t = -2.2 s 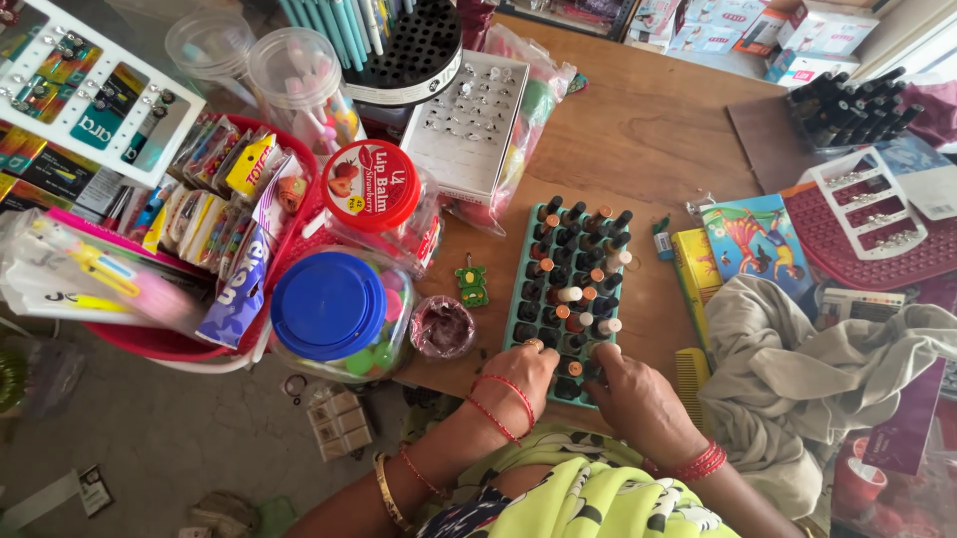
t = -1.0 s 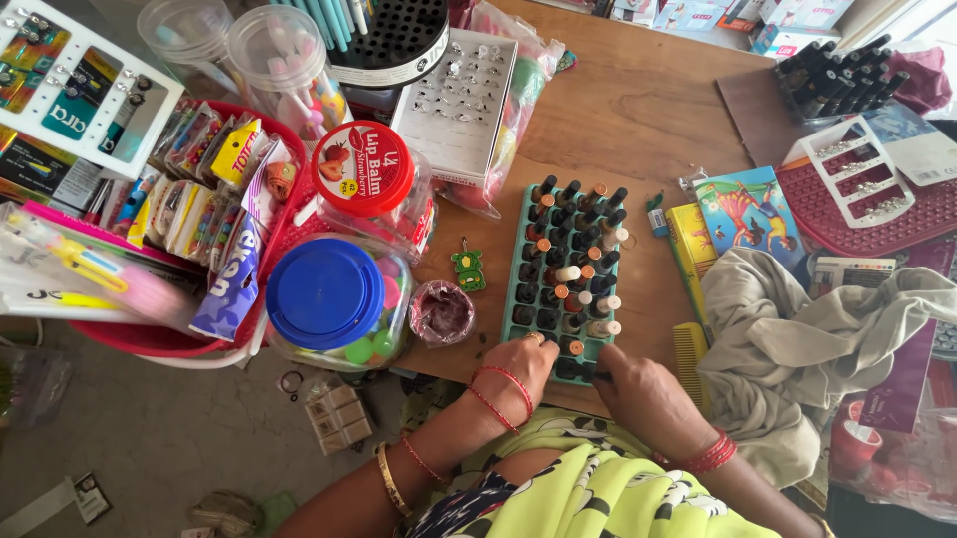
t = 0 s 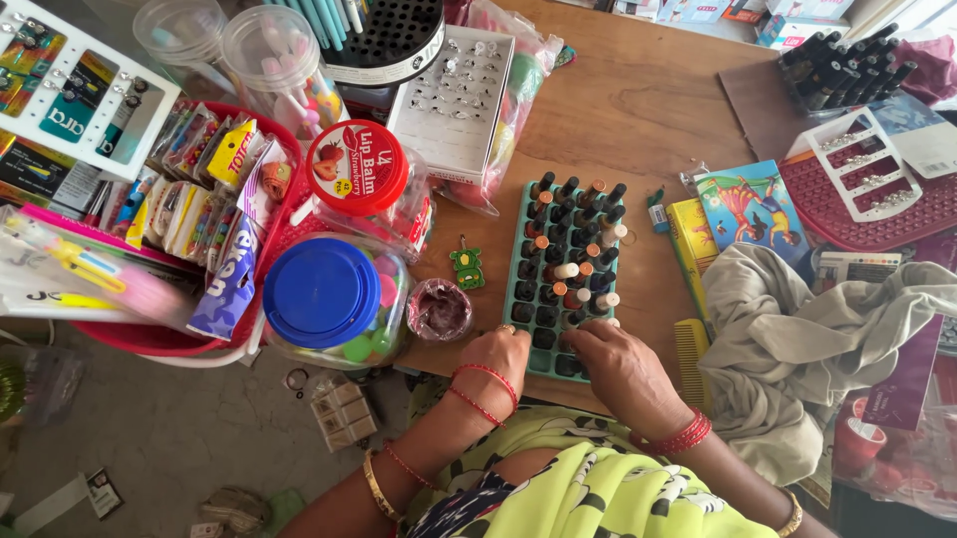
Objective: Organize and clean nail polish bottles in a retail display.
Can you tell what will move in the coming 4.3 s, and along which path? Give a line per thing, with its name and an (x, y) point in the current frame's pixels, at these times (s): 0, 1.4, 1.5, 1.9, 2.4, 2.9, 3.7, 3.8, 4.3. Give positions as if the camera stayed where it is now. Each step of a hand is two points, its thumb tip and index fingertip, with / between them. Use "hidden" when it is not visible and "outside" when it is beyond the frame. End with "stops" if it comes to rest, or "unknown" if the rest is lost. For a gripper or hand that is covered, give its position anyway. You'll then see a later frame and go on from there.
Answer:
black-capped nail polish bottle: (568, 363) (609, 350) (610, 345) (599, 346) stops
white-capped nail polish bottle: (564, 272) (564, 272) (564, 272) (564, 272) (564, 272) (570, 271) (557, 280) (554, 282) (544, 289)
black-capped nail polish bottle: hidden hidden hidden hidden hidden hidden (525, 349) (519, 357) (618, 236)
left hand: (506, 365)/(516, 351) (539, 342)/(544, 339) (539, 339)/(542, 340) (545, 337)/(548, 337) (550, 335)/(556, 327) (551, 286)/(562, 278) (562, 271)/(562, 255) (565, 259)/(564, 248) (548, 292)/(536, 282)
right hand: (583, 354)/(568, 338) (612, 359)/(617, 343) (620, 352)/(622, 339) (605, 352)/(611, 336) (605, 377)/(611, 341) (596, 278)/(589, 266) (543, 368)/(532, 359) (535, 371)/(511, 363) (619, 240)/(620, 219)

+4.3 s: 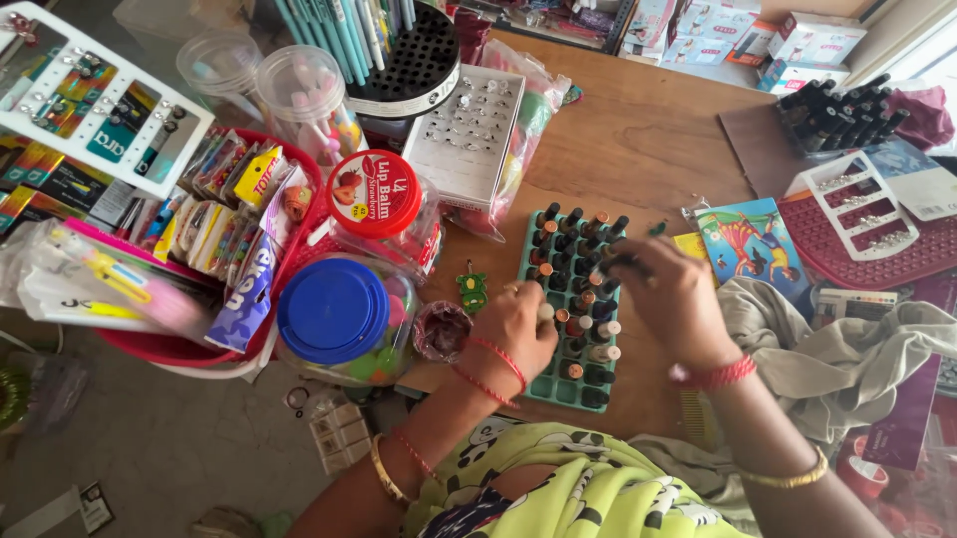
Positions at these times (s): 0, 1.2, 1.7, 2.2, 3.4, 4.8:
white-capped nail polish bottle: (544, 314) (543, 281) (543, 280) (543, 276) hidden (572, 228)
black-capped nail polish bottle: (615, 265) (564, 290) hidden hidden hidden hidden
left hand: (548, 317)/(537, 307) (545, 283)/(541, 269) (543, 284)/(542, 269) (543, 279)/(536, 268) (560, 232)/(572, 230) (559, 226)/(572, 216)
right hand: (615, 269)/(617, 249) (570, 314)/(566, 301) (566, 322)/(557, 299) (586, 271)/(574, 258) (627, 230)/(624, 217) (625, 247)/(620, 232)

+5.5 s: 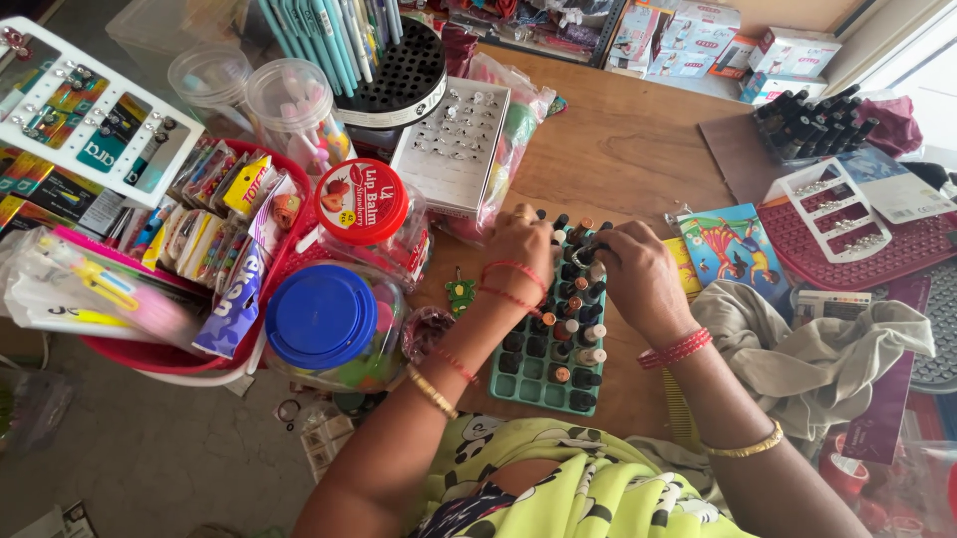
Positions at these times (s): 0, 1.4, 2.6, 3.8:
copper-capped nail polish bottle: hidden (582, 284) (627, 263) (581, 265)
left hand: (551, 245)/(545, 239) (546, 250)/(533, 238) (571, 295)/(572, 273) (548, 236)/(555, 229)
right hand: (600, 251)/(595, 237) (592, 273)/(590, 266) (652, 264)/(654, 244) (585, 266)/(582, 258)

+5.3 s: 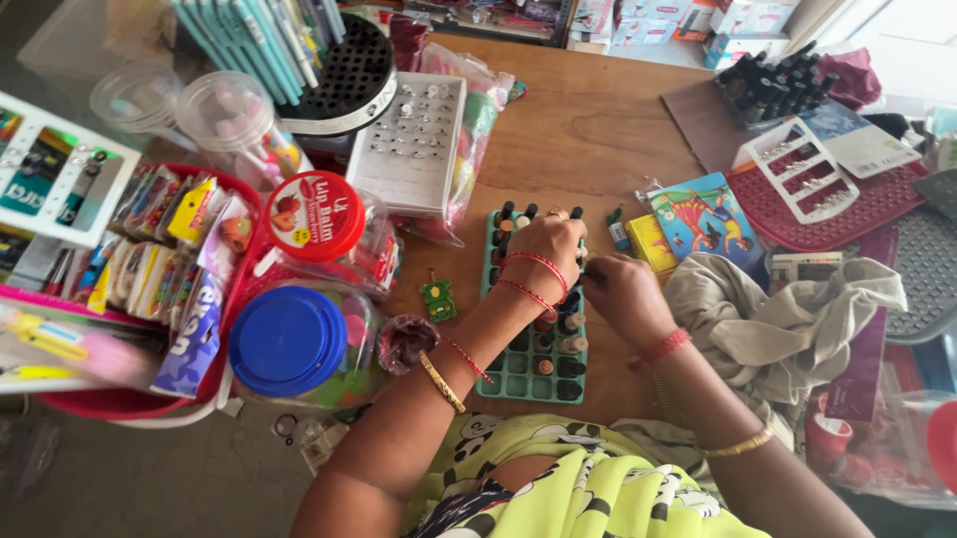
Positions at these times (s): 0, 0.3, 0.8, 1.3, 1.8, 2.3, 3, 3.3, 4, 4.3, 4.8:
black-capped silvery nail polish bottle: (589, 275) (587, 279) (590, 281) (598, 278) (614, 269) (624, 263) (573, 314) (516, 368) stops
left hand: (575, 246)/(574, 242) (570, 247)/(566, 244) (564, 260)/(569, 254) (553, 262)/(558, 255) (564, 272)/(571, 267) (586, 280)/(587, 277) (511, 325)/(509, 323) (486, 355)/(490, 349) (482, 364)/(484, 356) stops
right hand: (587, 278)/(589, 275) (582, 281)/(588, 276) (584, 285)/(590, 280) (591, 274)/(598, 268) (620, 260)/(624, 246) (624, 258)/(628, 247) (590, 310)/(589, 291) (524, 370)/(518, 359) (523, 362)/(526, 355) (515, 370)/(521, 364) (546, 374)/(543, 360)

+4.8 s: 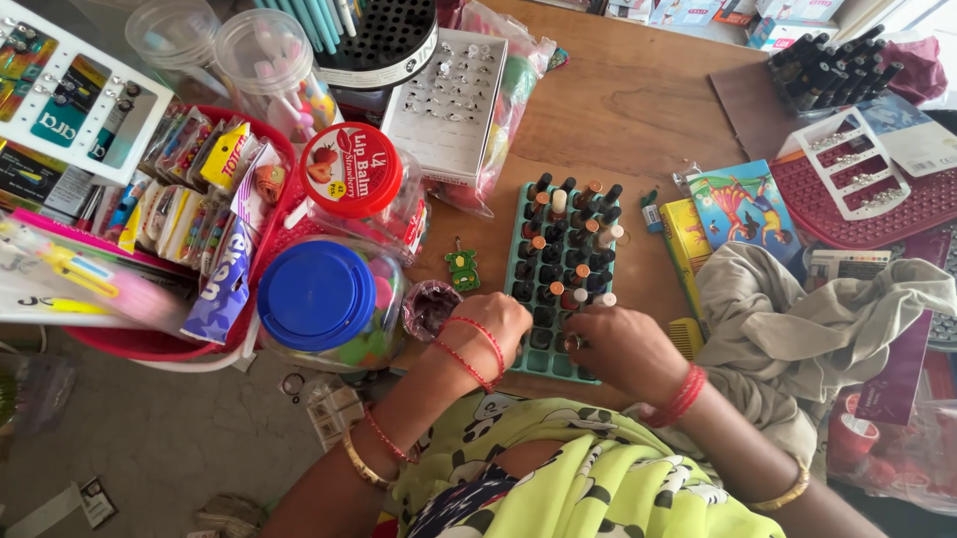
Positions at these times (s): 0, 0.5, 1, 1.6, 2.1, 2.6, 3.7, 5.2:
black-capped nail polish bottle: hidden hidden hidden hidden hidden hidden (596, 352) (563, 367)
copper-capped nail polish bottle: (573, 342) (569, 341) (526, 327) hidden hidden hidden hidden hidden
left hand: (506, 336)/(510, 334) (499, 365)/(499, 351) (511, 309)/(514, 306) (516, 321)/(527, 309) (511, 312)/(521, 300) (512, 327)/(524, 303) (541, 312)/(561, 306) (534, 317)/(556, 308)
right hand: (572, 351)/(569, 337) (571, 346)/(579, 338) (524, 338)/(537, 332) (520, 345)/(531, 340) (554, 329)/(542, 319) (577, 347)/(570, 342) (618, 361)/(605, 348) (573, 369)/(571, 365)

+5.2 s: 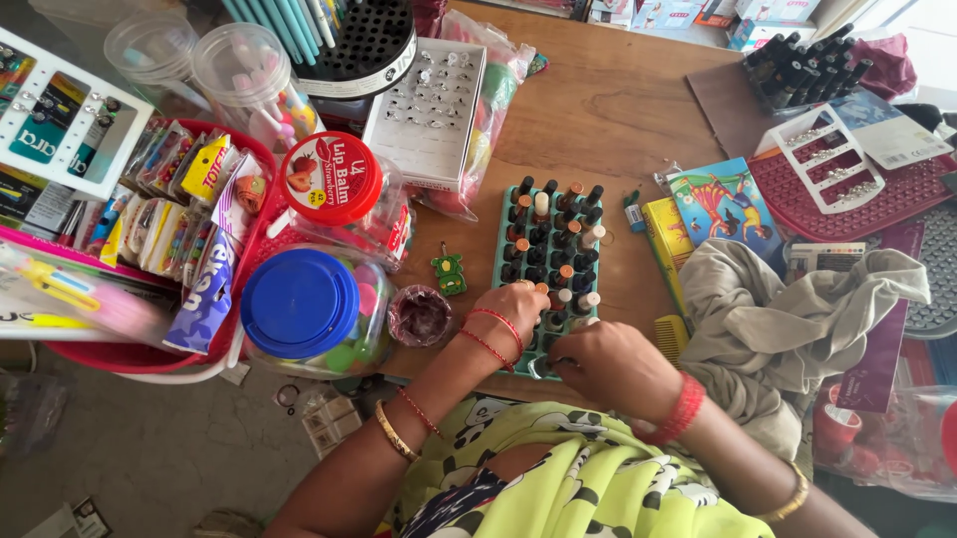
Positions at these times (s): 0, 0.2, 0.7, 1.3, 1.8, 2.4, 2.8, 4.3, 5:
left hand: (522, 318)/(544, 308) (523, 316)/(544, 309) (526, 314)/(547, 308) (523, 316)/(544, 309) (518, 320)/(539, 310) (517, 316)/(540, 309) (517, 318)/(541, 310) (515, 352)/(524, 353) (520, 365)/(527, 366)
right hand: (559, 368)/(558, 365) (552, 369)/(550, 374) (565, 353)/(561, 358) (563, 353)/(562, 357) (572, 364)/(571, 361) (567, 363)/(564, 363) (585, 339)/(580, 341) (588, 325)/(596, 329) (581, 317)/(587, 317)

